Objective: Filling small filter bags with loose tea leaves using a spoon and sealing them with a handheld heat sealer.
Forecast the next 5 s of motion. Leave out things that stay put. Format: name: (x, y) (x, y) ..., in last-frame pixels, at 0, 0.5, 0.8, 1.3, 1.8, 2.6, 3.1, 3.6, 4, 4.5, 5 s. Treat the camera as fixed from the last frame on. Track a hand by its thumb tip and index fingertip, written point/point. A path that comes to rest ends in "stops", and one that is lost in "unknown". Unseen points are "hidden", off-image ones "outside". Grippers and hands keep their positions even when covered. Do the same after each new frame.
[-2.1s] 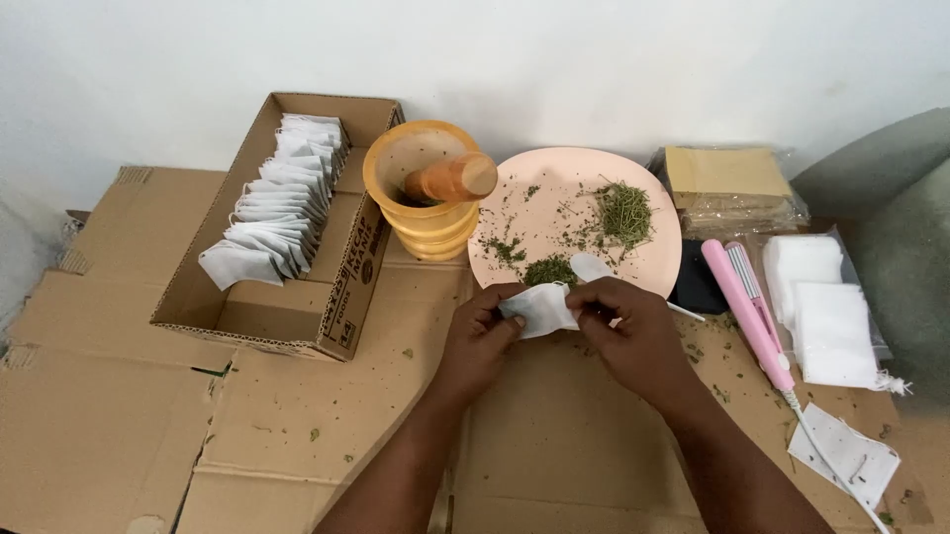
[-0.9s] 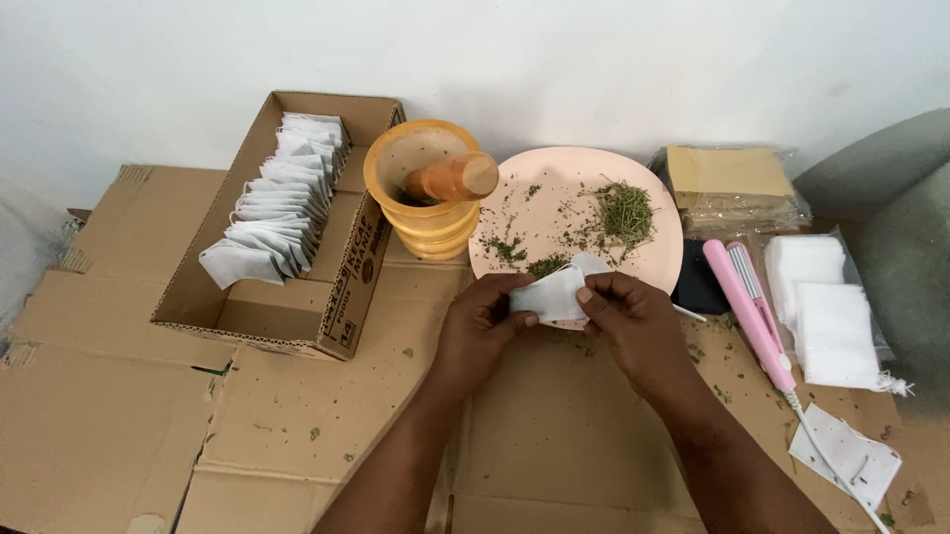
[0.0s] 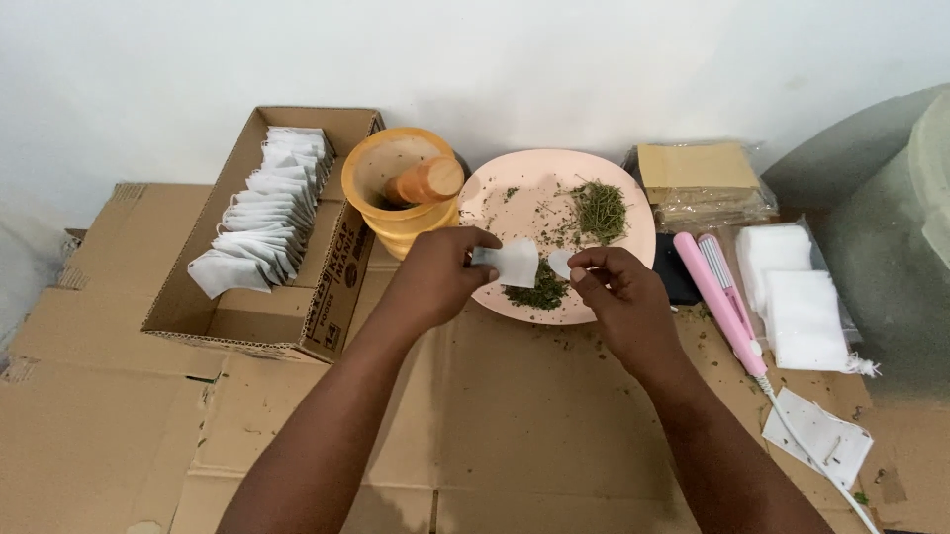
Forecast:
white filter bag filled with tea: (509, 264) (510, 264) (514, 265) (515, 263) (516, 263) (503, 266) (537, 279) (535, 281) (530, 277) (528, 269) (521, 275)
left hand: (492, 271)/(496, 245) (491, 270)/(499, 251) (495, 270)/(502, 251) (492, 266)/(502, 245) (493, 267)/(501, 245) (495, 289)/(483, 261) (527, 298)/(512, 267) (540, 305)/(537, 289) (535, 300)/(537, 288) (523, 295)/(530, 282) (526, 299)/(531, 286)
right hand: (580, 268)/(573, 262) (586, 266)/(575, 261) (583, 264)/(576, 260) (582, 267)/(573, 263) (582, 265)/(574, 262) (570, 271)/(563, 256) (559, 282)/(559, 264) (572, 272)/(570, 261) (544, 289)/(541, 285) (562, 278)/(559, 274) (557, 282)/(554, 278)

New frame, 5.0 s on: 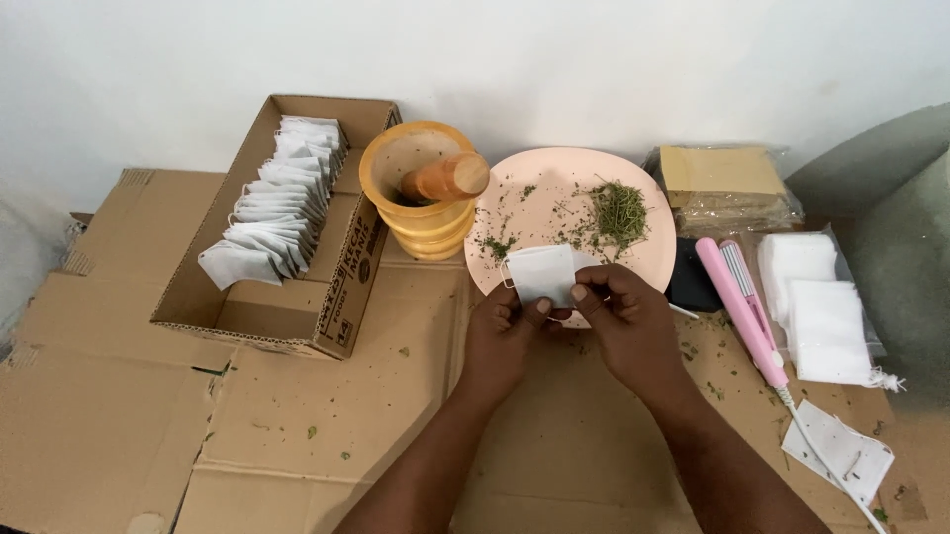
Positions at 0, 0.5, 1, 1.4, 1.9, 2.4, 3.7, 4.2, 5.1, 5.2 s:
white filter bag filled with tea: (542, 276) (549, 301) (552, 302) (547, 300) (549, 325) (535, 295) (528, 294) (524, 292) (552, 317) (553, 318)
pink handheld heat sealer: (741, 309) (741, 309) (741, 309) (741, 309) (741, 309) (741, 309) (727, 298) (719, 297) (611, 335) (613, 336)
left hand: (546, 301)/(551, 287) (548, 295)/(552, 283) (557, 300)/(555, 293) (543, 296)/(541, 304) (543, 321)/(558, 291) (526, 301)/(517, 274) (519, 300)/(507, 272) (519, 295)/(506, 270) (553, 319)/(540, 292) (553, 320)/(540, 293)
right hand: (580, 284)/(576, 280) (572, 288)/(569, 282) (577, 290)/(573, 290) (579, 285)/(575, 276) (585, 288)/(572, 282) (630, 268)/(626, 251) (711, 337)/(717, 292) (715, 313)/(720, 293) (620, 361)/(622, 325) (619, 360)/(618, 326)

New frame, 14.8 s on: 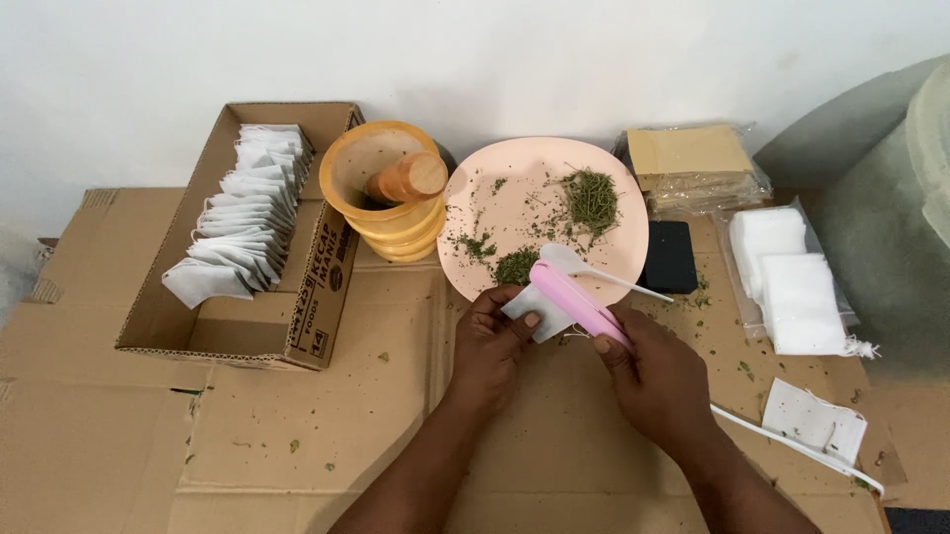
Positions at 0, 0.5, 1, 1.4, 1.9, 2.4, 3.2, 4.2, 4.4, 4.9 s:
white filter bag filled with tea: (540, 311) (543, 305) (506, 295) (475, 318) (481, 327) (481, 337) stops
pink handheld heat sealer: (594, 317) (682, 275) (737, 284) (737, 301) (748, 305) (724, 287) stops
tan kraft paper sachet: (687, 150) (687, 150) (687, 150) (687, 150) (687, 150) (687, 150) (687, 147) (565, 207) (562, 254) (558, 261)
left hand: (535, 316)/(521, 291) (535, 312)/(520, 292) (496, 303)/(481, 289) (464, 317)/(454, 316) (457, 328)/(454, 335) (438, 309)/(437, 309) (428, 310)/(432, 313) (418, 307)/(422, 299) (470, 317)/(475, 299) (516, 287)/(504, 261)
right hand: (601, 337)/(603, 322) (662, 296)/(683, 271) (725, 287)/(760, 283) (718, 296)/(744, 286) (733, 300)/(750, 279) (661, 258)/(675, 244) (644, 177)/(659, 179) (563, 236)/(557, 244) (573, 294)/(560, 291) (577, 312)/(558, 307)

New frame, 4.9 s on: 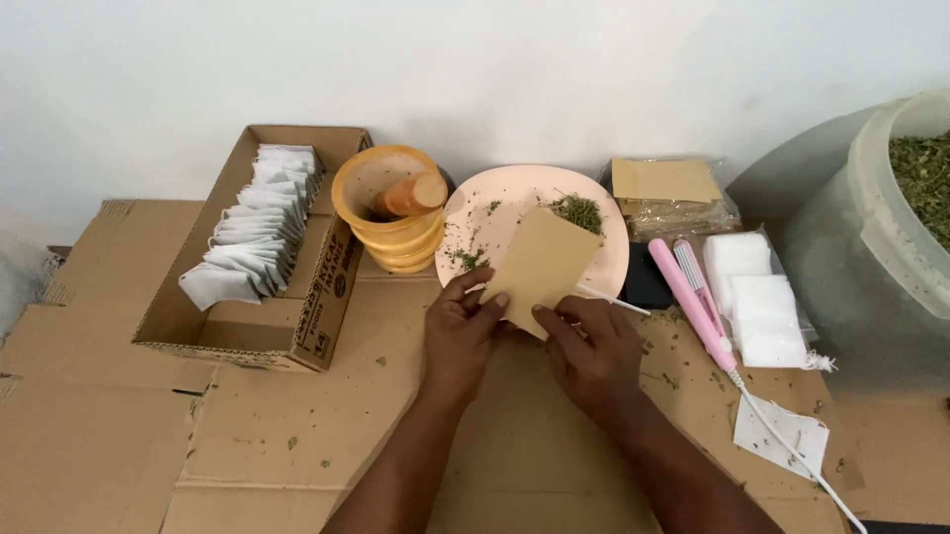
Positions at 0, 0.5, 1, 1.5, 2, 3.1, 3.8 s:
tan kraft paper sachet: (540, 271) (513, 283) (515, 285) (516, 288) (515, 290) (517, 295) (519, 308)
left hand: (502, 294)/(492, 272) (466, 295)/(464, 274) (469, 298)/(469, 276) (470, 297)/(470, 276) (470, 297)/(470, 275) (466, 294)/(470, 273) (464, 292)/(473, 268)
right hand: (556, 316)/(538, 311) (583, 291)/(582, 262) (570, 295)/(569, 267) (563, 294)/(568, 266) (562, 294)/(568, 272) (572, 294)/(566, 282) (572, 304)/(565, 297)

